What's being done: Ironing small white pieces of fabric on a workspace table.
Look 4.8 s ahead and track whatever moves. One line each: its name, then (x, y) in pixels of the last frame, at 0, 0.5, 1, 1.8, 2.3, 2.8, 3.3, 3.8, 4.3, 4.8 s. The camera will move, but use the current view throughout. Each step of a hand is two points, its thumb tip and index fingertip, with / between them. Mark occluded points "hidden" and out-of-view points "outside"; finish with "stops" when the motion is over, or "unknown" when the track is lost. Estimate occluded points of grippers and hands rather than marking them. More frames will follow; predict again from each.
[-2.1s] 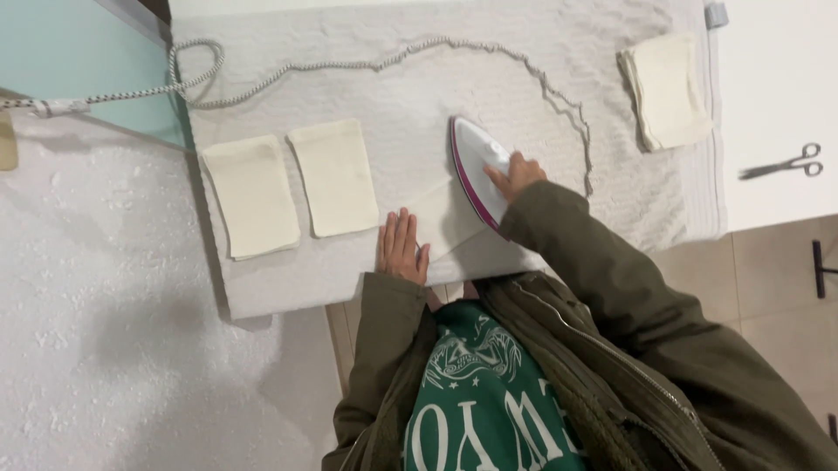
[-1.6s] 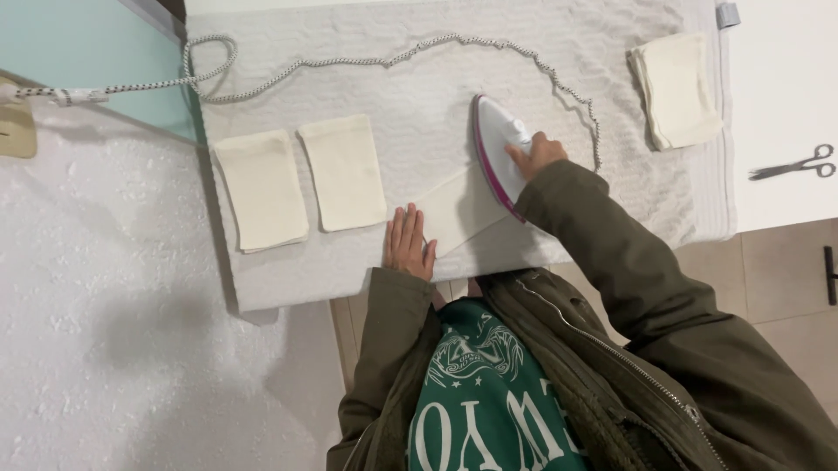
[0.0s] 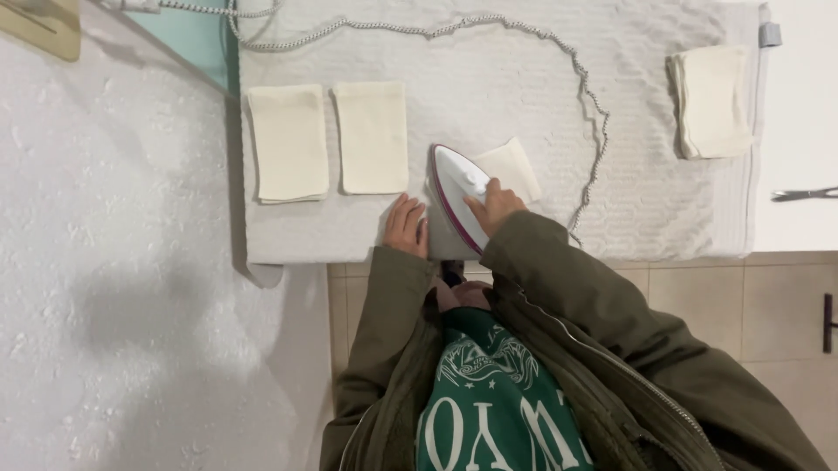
white and purple iron: (465, 196) (471, 193) (471, 183) (476, 171) (480, 174) (490, 179) (495, 173) (500, 171) (504, 161) (511, 161)
left hand: (420, 219)/(420, 204) (442, 220)/(432, 192) (442, 214)/(435, 186) (448, 214)/(434, 179) (453, 208)/(443, 173) stops
right hand: (465, 198)/(488, 194) (475, 199)/(498, 194) (475, 188)/(497, 188) (479, 175)/(504, 176) (484, 178)/(509, 181) (493, 182)/(519, 180) (500, 177)/(524, 174) (502, 173)/(528, 172) (508, 163)/(533, 166) (514, 161)/(540, 167)

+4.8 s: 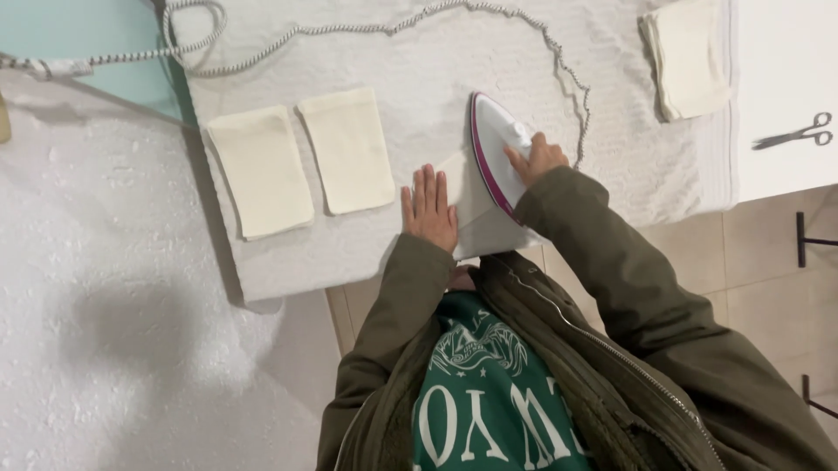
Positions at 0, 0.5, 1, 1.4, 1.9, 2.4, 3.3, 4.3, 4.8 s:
white and purple iron: (503, 150) (508, 148) (519, 153) (507, 163) (459, 204) (456, 199) (458, 191) (468, 180) (474, 173)
left hand: (454, 210)/(440, 175) (453, 210)/(440, 175) (453, 211)/(440, 176) (434, 224)/(423, 196) (418, 231)/(420, 211) (418, 224)/(420, 217) (423, 229)/(426, 211) (436, 218)/(435, 192) (453, 214)/(433, 179)
right hand: (506, 151)/(533, 153) (511, 146)/(539, 147) (524, 148)/(550, 151) (510, 170)/(536, 162) (461, 202)/(485, 195) (459, 204)/(486, 197) (462, 192)/(488, 190) (475, 184)/(502, 182) (482, 180)/(508, 180)

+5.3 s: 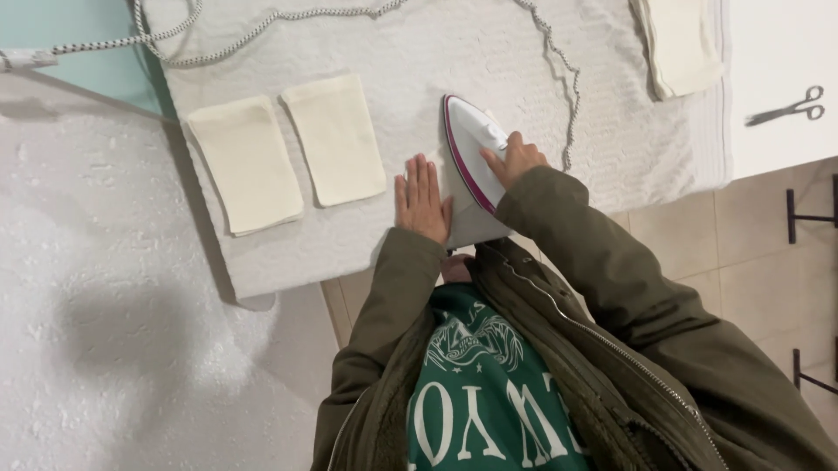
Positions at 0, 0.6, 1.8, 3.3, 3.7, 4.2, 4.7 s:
white and purple iron: (478, 150) (496, 144) (510, 143) (581, 122) (563, 127) (455, 172) (454, 172)
white fabric piece: (450, 187) (450, 187) (450, 187) (506, 145) (534, 150) stops
left hand: (451, 199)/(428, 164) (452, 200)/(430, 164) (472, 179)/(463, 142) (432, 191)/(444, 186) (422, 214)/(437, 203) (417, 222)/(428, 209) (417, 222)/(429, 209)
right hand: (486, 158)/(513, 158) (500, 147)/(529, 146) (508, 141)/(536, 142) (537, 138)/(522, 139) (565, 125)/(580, 127) (454, 175)/(476, 171) (455, 177)/(481, 170)

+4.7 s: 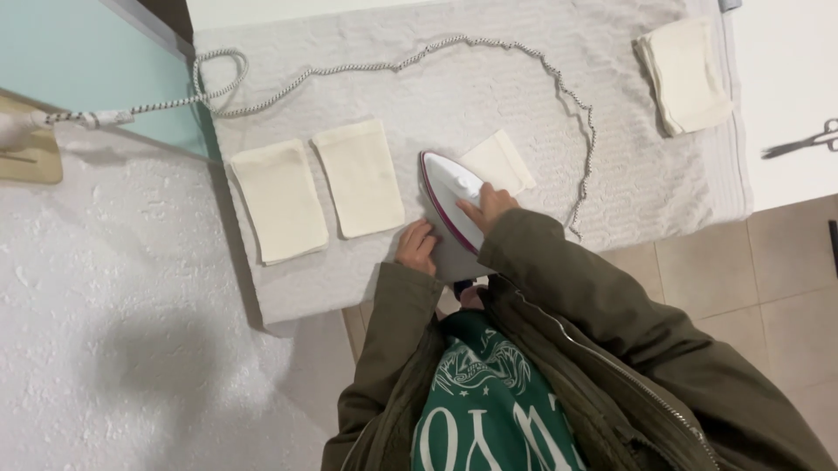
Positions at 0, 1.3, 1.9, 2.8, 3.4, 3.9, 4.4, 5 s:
white and purple iron: (457, 199) (468, 173) (477, 174) (501, 168) (504, 157) (503, 150) (526, 120) (599, 138)
white fabric piece: (494, 166) (494, 166) (494, 166) (494, 166) (494, 166) (494, 166) (462, 200) (434, 225)
left hand: (423, 247)/(434, 234) (445, 208)/(434, 180) (451, 204)/(425, 174) (451, 205)/(425, 174) (452, 206)/(428, 175) (450, 206)/(425, 174) (418, 199)/(396, 177) (412, 230)/(400, 218)
right hand: (459, 204)/(484, 198) (469, 176)/(493, 181) (478, 171)/(502, 176) (501, 160)/(529, 163) (503, 144)/(530, 152) (503, 138)/(532, 144) (524, 116)/(549, 83) (466, 155)/(458, 145)

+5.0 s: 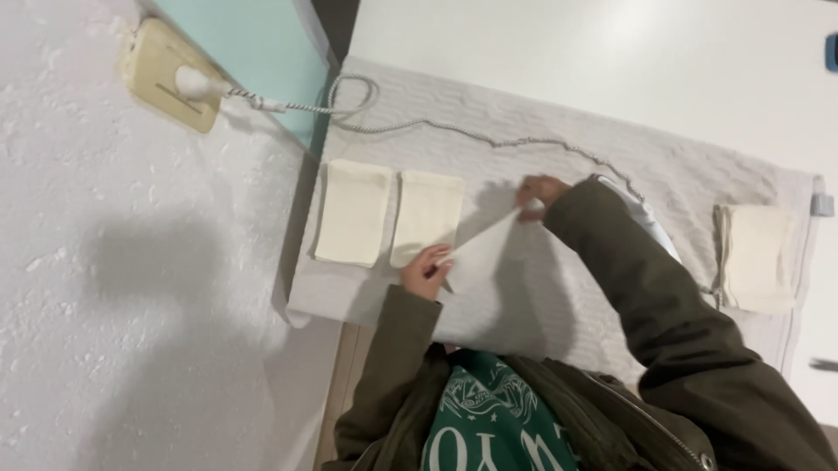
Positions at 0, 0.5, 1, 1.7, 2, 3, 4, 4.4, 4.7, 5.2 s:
white fabric piece: (482, 251) (445, 230) (440, 232) (407, 220) stops
white fabric piece: (758, 258) (758, 258) (758, 258) (758, 258) (758, 258) (694, 335) (499, 281) (499, 282) (504, 285) (507, 287)
left hand: (451, 261)/(444, 246) (410, 265)/(410, 254) (408, 268)/(407, 259) (469, 279)/(462, 248) (470, 271)/(459, 234) (663, 349)/(696, 290) (466, 283)/(454, 251) (466, 298)/(467, 278) (469, 301)/(472, 278) (473, 294)/(476, 273)
right hand: (522, 218)/(518, 206) (457, 185)/(455, 178) (434, 189)/(433, 180) (549, 247)/(561, 218) (781, 322)/(793, 316) (713, 336)/(703, 325) (539, 305)/(540, 298) (529, 313)/(527, 305) (635, 381)/(640, 374) (576, 322)/(588, 307)

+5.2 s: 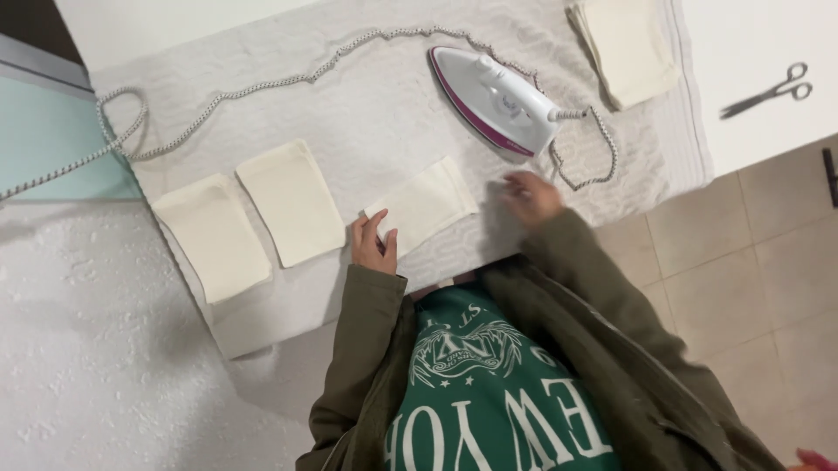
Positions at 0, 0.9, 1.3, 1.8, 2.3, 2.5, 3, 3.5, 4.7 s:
white fabric piece: (420, 207) (402, 180) (436, 171) (447, 162) (440, 175) (442, 182) (440, 190) (445, 208) (430, 213)
left hand: (395, 233)/(384, 212) (396, 218)/(389, 202) (425, 169)/(446, 154) (436, 170)/(433, 160) (447, 186)/(451, 177) (450, 189)/(449, 181) (453, 198)/(446, 189) (457, 211)/(447, 216) (426, 217)/(404, 220)
right hand: (504, 197)/(507, 176) (455, 179)/(456, 169) (455, 180)/(457, 171) (452, 172)/(462, 151) (462, 169)/(460, 155) (460, 188)/(460, 168) (456, 192)/(461, 173) (447, 209)/(443, 195) (461, 214)/(462, 202)

